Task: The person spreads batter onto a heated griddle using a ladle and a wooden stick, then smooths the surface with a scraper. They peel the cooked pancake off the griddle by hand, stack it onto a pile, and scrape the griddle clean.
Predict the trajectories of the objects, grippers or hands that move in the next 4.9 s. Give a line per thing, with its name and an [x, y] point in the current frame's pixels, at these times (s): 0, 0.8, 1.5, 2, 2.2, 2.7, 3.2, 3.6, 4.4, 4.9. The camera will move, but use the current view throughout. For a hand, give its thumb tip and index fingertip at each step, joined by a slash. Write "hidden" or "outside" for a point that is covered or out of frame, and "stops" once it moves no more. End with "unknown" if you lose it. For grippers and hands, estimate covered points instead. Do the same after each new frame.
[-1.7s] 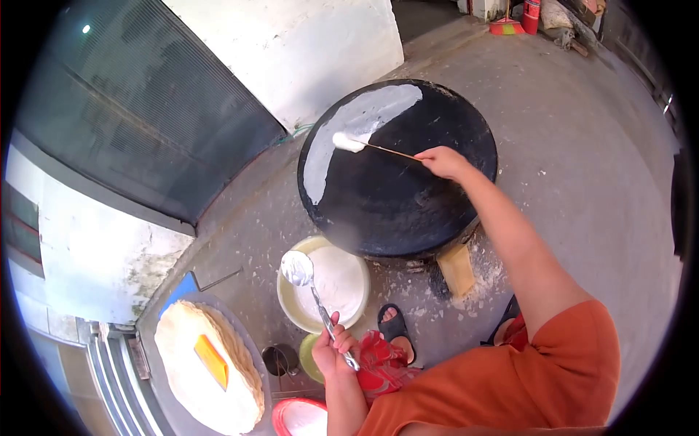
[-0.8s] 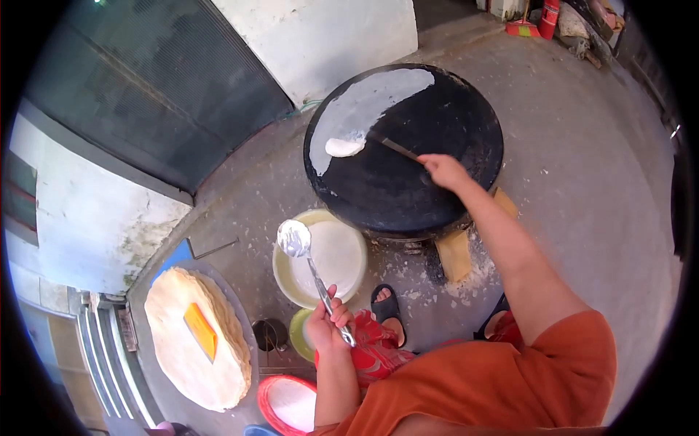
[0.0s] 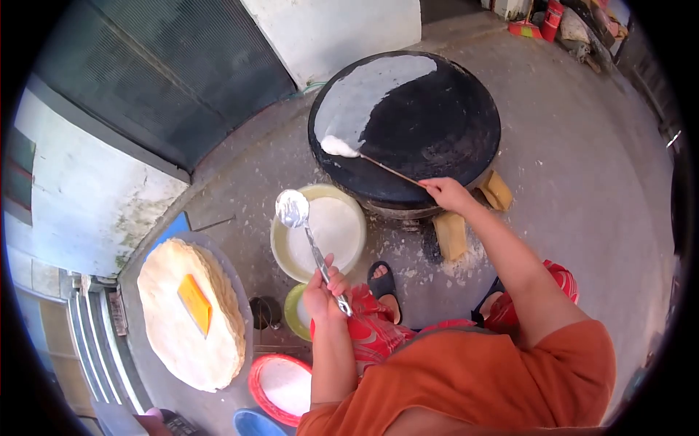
metal ladle: [310, 242] [303, 252] [298, 255] [303, 256] [304, 256] [318, 253] [322, 249] [329, 245] [341, 238] [346, 225]
flat wooden spreading stick: [402, 177] [344, 184] [351, 201] [390, 195] [370, 214] [421, 199] [456, 197] [476, 180] [501, 149] [495, 116]
left hand: [320, 268]/[329, 257] [309, 277]/[321, 267] [307, 281]/[318, 269] [310, 280]/[324, 269] [310, 280]/[325, 268] [319, 275]/[333, 263] [323, 270]/[338, 261] [329, 267]/[342, 256] [342, 259]/[354, 248] [344, 247]/[357, 235]
right hand: [427, 188]/[422, 183] [353, 214]/[354, 188] [361, 240]/[362, 209] [395, 243]/[401, 213] [389, 255]/[390, 225] [433, 244]/[434, 213] [462, 223]/[462, 203] [486, 216]/[484, 193] [520, 181]/[514, 161] [515, 141]/[505, 125]

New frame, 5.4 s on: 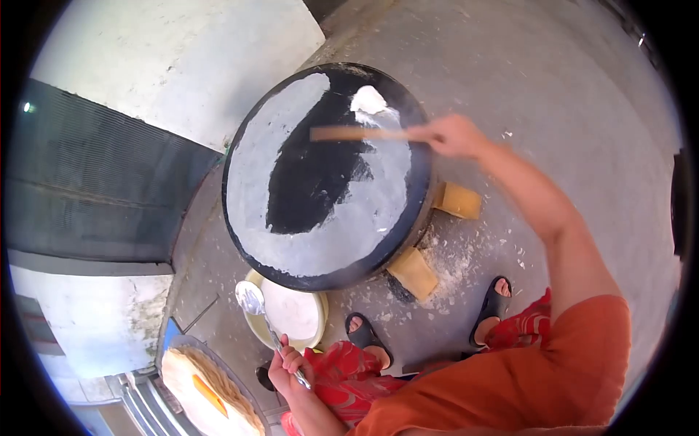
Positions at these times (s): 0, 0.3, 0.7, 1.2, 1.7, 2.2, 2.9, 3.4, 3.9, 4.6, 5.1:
metal ladle: [271, 328] [270, 324] [266, 321] [263, 327] [259, 343] [256, 352] [254, 354] [256, 354] [257, 356] stops
flat wooden spreading stick: [382, 134] [375, 90] [381, 80] [382, 105] [355, 136] [340, 142] [324, 173] [311, 224] [304, 271] [334, 234] [361, 197]
left hand: [277, 350]/[283, 338] [277, 345]/[283, 332] [274, 346]/[280, 332] [273, 354]/[279, 340] [269, 366]/[275, 355] [268, 372]/[273, 362] stops
right hand: [440, 133]/[415, 121] [412, 102]/[386, 93] [413, 85]/[391, 78] [407, 119]/[397, 115] [385, 147]/[381, 140] [357, 153]/[353, 147] [345, 190]/[340, 182] [338, 224]/[331, 217] [342, 286]/[326, 275] [369, 246]/[351, 226] [394, 223]/[380, 203]

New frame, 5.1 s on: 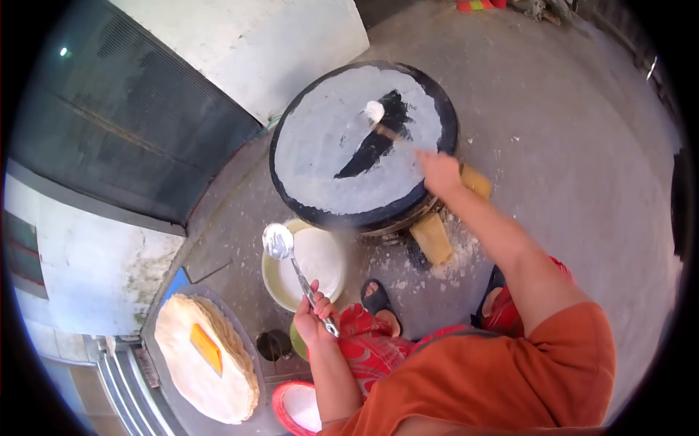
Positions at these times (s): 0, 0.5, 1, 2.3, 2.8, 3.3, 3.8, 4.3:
metal ladle: [298, 271] [303, 271] [304, 274] [297, 288] [303, 283] [310, 277] [320, 273] [331, 274]
flat wooden spreading stick: [406, 146] [432, 122] [409, 155] [405, 185] [424, 166] [443, 153] [452, 152] [426, 191]
right hand: [429, 168]/[419, 152] [450, 130]/[448, 124] [433, 163]/[427, 158] [433, 213]/[420, 196] [445, 193]/[436, 176] [458, 170]/[452, 156] [471, 165]/[466, 155] [448, 204]/[440, 196]

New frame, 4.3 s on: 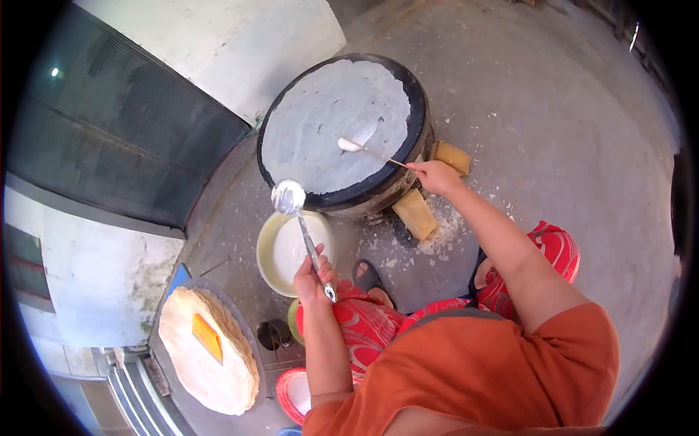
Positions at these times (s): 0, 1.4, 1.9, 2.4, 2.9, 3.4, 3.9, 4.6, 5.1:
metal ladle: [305, 232] [268, 227] [288, 293] [303, 286] [309, 276] stops
flat wooden spreading stick: [396, 162] [367, 254] [421, 167] [412, 167] [409, 165] [408, 146] [405, 143] [355, 154] [369, 153]
left hand: [305, 257]/[319, 246] [263, 261]/[276, 245] [285, 305]/[292, 300] [297, 295]/[304, 294] [274, 282]/[280, 278] [299, 195]/[304, 189] [315, 192]/[322, 187] [322, 191]/[330, 186] [320, 192]/[328, 187]
right hand: [419, 172]/[411, 166] [390, 246]/[380, 237] [435, 189]/[430, 166] [430, 187]/[424, 173] [426, 202]/[422, 175] [422, 159]/[416, 150] [419, 160]/[413, 154] [374, 167]/[369, 159] [382, 167]/[376, 160]

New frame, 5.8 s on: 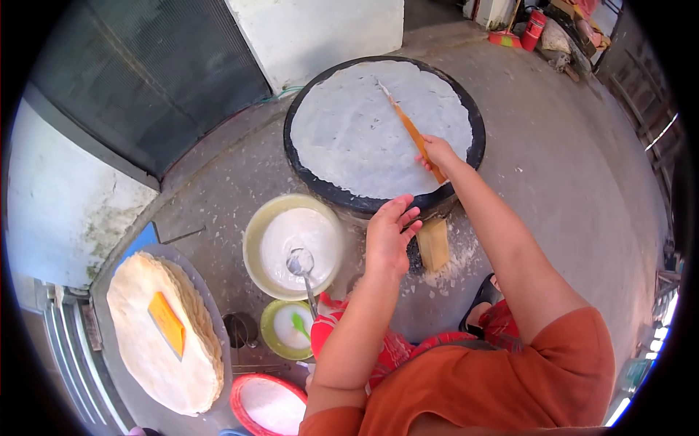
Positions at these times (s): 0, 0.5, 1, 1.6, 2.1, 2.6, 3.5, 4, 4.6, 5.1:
flat wooden spreading stick: [413, 132] [408, 110] [422, 131] [411, 156] [407, 135] [419, 148] [342, 236] [424, 167] [419, 160] [391, 126]
right hand: [427, 143]/[416, 138] [416, 124]/[418, 124] [428, 142]/[420, 134] [426, 167]/[417, 160] [420, 153]/[414, 142] [434, 163]/[424, 154] [387, 242]/[382, 241] [454, 190]/[445, 176] [443, 174]/[434, 164] [405, 133]/[398, 127]

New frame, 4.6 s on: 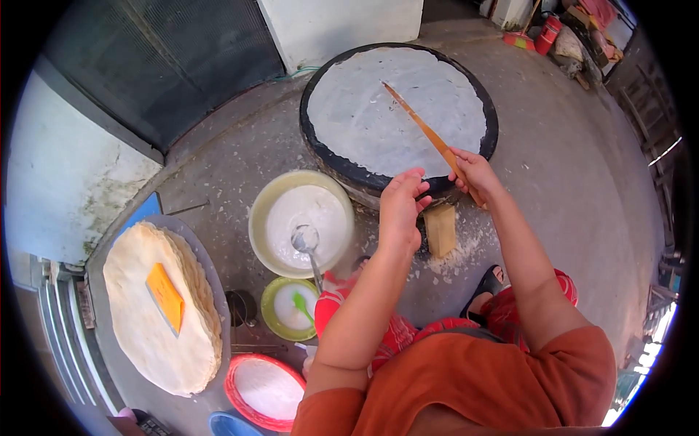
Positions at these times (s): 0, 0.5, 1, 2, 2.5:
flat wooden spreading stick: [437, 143] [410, 108] [419, 118] [403, 106] [353, 162]
right hand: [460, 158]/[451, 148] [424, 116]/[416, 110] [436, 127]/[429, 118] [414, 112]/[407, 108] [382, 171]/[371, 163]

